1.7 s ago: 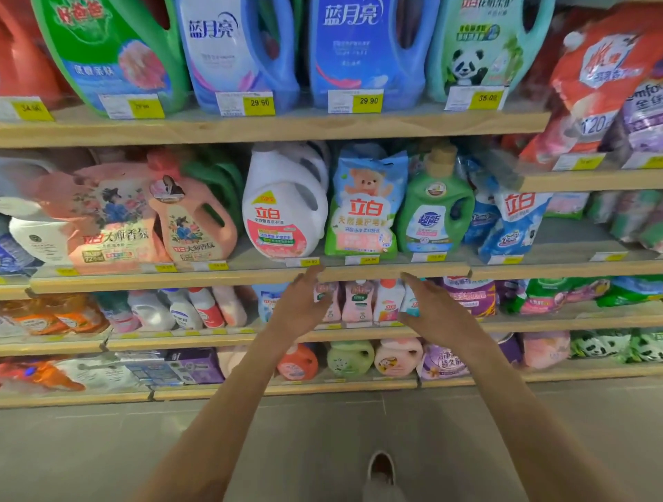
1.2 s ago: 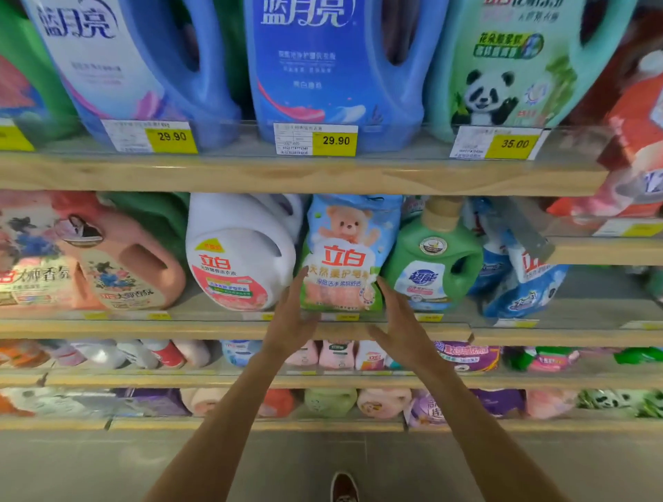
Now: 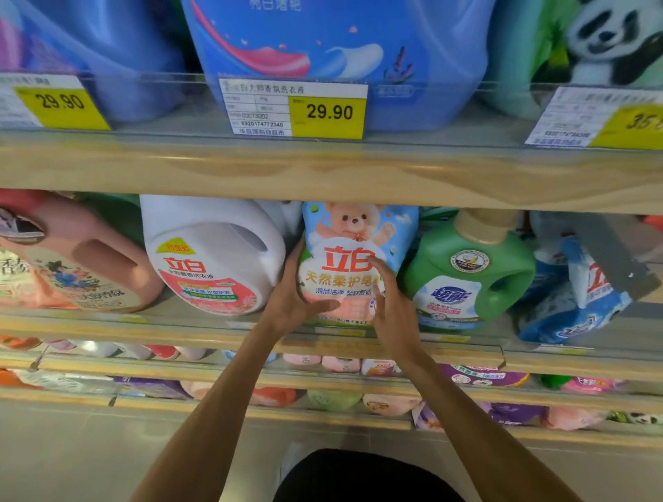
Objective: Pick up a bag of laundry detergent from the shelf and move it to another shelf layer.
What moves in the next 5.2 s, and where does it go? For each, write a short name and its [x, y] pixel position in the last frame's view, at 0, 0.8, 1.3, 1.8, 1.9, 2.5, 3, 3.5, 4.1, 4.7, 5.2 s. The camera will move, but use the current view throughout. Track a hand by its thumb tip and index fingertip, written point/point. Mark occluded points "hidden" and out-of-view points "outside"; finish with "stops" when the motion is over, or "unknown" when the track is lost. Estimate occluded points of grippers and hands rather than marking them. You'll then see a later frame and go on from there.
blue and green detergent bag with teddy bear: [350, 263] [337, 322] outside outside outside hidden hidden hidden outside outside outside
left hand: [340, 307]/[306, 241] [318, 375]/[287, 301] outside/[202, 435] outside outside unknown
right hand: [376, 296]/[368, 259] [387, 330]/[381, 302] outside/[408, 464] outside outside unknown

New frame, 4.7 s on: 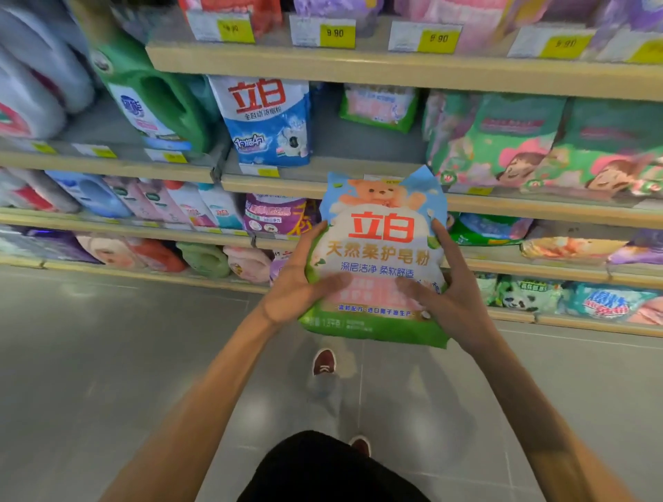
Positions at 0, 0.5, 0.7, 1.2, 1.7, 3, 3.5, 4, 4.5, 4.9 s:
blue and green detergent bag with teddy bear: [380, 256] [371, 197] [373, 183] [379, 152] [377, 126] [378, 135] [373, 140] stops
left hand: [347, 278]/[330, 226] [328, 221]/[320, 165] [330, 205]/[325, 148] [346, 176]/[333, 122] [353, 152]/[341, 99] [336, 167]/[342, 111] [326, 160]/[339, 134] [304, 175]/[305, 159] [255, 234]/[254, 211] [159, 293]/[147, 269]
right hand: [399, 283]/[432, 223] [371, 207]/[398, 157] [370, 192]/[397, 145] [381, 160]/[410, 115] [385, 136]/[415, 97] [395, 169]/[404, 115] [391, 191]/[399, 168] [378, 203]/[383, 185] [330, 251]/[332, 219] [242, 298]/[238, 261]

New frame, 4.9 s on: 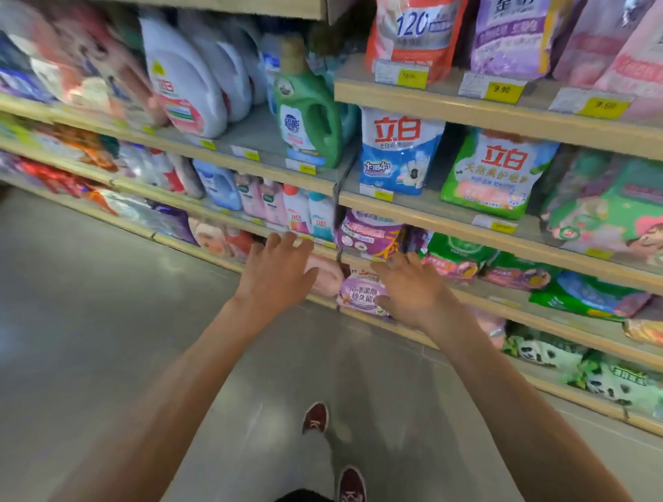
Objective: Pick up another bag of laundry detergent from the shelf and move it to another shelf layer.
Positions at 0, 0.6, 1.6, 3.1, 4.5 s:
pink floral detergent bag: [70, 64] [70, 64] [70, 64] [70, 64] [60, 56]
left hand: [312, 272]/[303, 251] [62, 286]/[54, 258] outside [38, 92]/[46, 85] [29, 52]/[39, 50]
right hand: [376, 295]/[375, 262] [144, 270]/[151, 239] outside/[2, 172] [73, 95]/[89, 82] [85, 78]/[88, 68]

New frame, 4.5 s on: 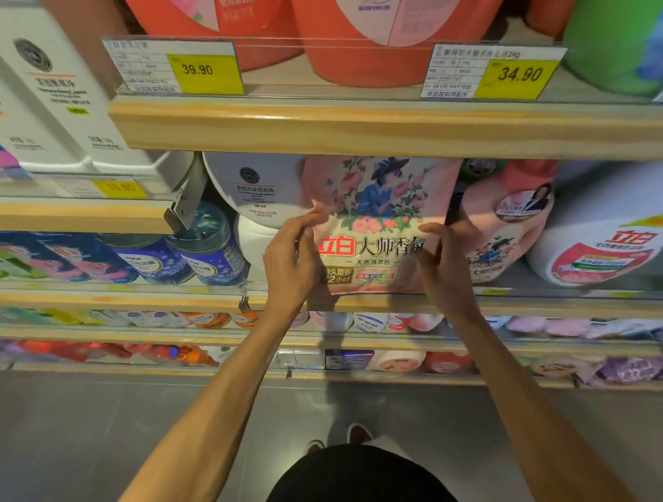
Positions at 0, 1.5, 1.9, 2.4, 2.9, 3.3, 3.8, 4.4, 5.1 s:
pink floral detergent bag: [375, 223] [530, 382] outside outside outside hidden hidden hidden hidden
left hand: [306, 230]/[319, 219] [449, 479]/[433, 364] outside outside outside outside unknown
right hand: [423, 251]/[423, 230] [562, 463]/[625, 450] outside outside unknown

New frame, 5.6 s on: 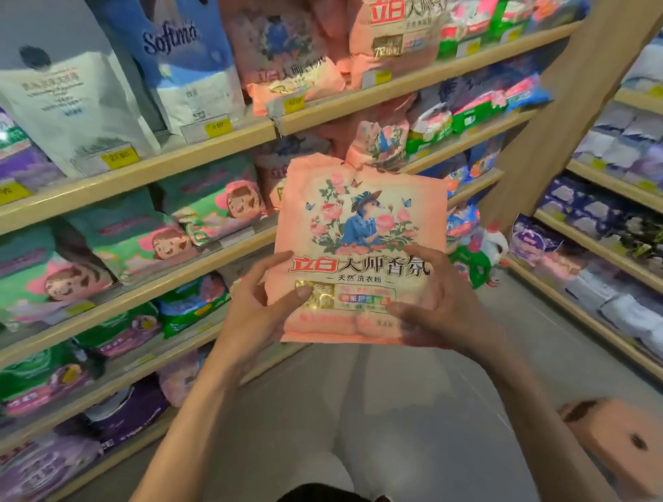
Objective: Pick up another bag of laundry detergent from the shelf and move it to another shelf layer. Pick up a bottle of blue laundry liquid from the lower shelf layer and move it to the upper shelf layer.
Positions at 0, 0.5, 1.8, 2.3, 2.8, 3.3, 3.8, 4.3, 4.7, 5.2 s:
pink floral detergent bag: [363, 252] [329, 158] [272, 88] [272, 100] [265, 86] [264, 87] [264, 87] [264, 87] hidden hidden
left hand: [308, 293]/[298, 259] [300, 161]/[278, 137] [289, 79]/[257, 50] [277, 95]/[253, 54] [274, 93]/[256, 60] [273, 91]/[259, 73] [238, 129]/[213, 110] [79, 313]/[10, 302] outside outside
right hand: [387, 310]/[402, 249] [363, 167]/[366, 117] [321, 64]/[324, 30] [328, 72]/[324, 34] [333, 77]/[324, 37] [341, 88]/[333, 60] [297, 111]/[275, 88] [153, 252]/[113, 219] outside outside

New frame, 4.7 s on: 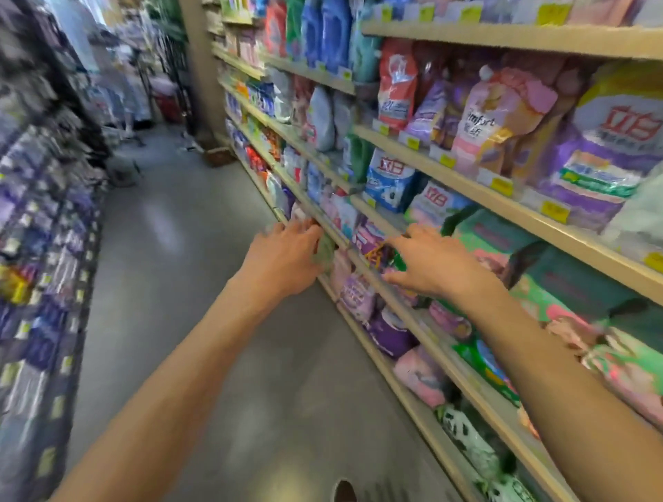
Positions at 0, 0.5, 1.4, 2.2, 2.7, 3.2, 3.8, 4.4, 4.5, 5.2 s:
left hand: [325, 263]/[319, 231] [269, 197]/[265, 179] [224, 146]/[223, 139] [248, 136]/[250, 133] [260, 144]/[264, 142] [268, 151]/[275, 151] [293, 177]/[298, 175] [304, 186]/[309, 176] [306, 186]/[309, 174] [309, 190]/[315, 176]
right hand: [380, 273]/[389, 239] [310, 206]/[315, 190] [252, 160]/[257, 155] [261, 143]/[268, 141] [270, 147]/[278, 147] [273, 157]/[283, 158] [295, 182]/[304, 181] [305, 189]/[313, 185] [307, 187]/[315, 180] [308, 188]/[321, 174]

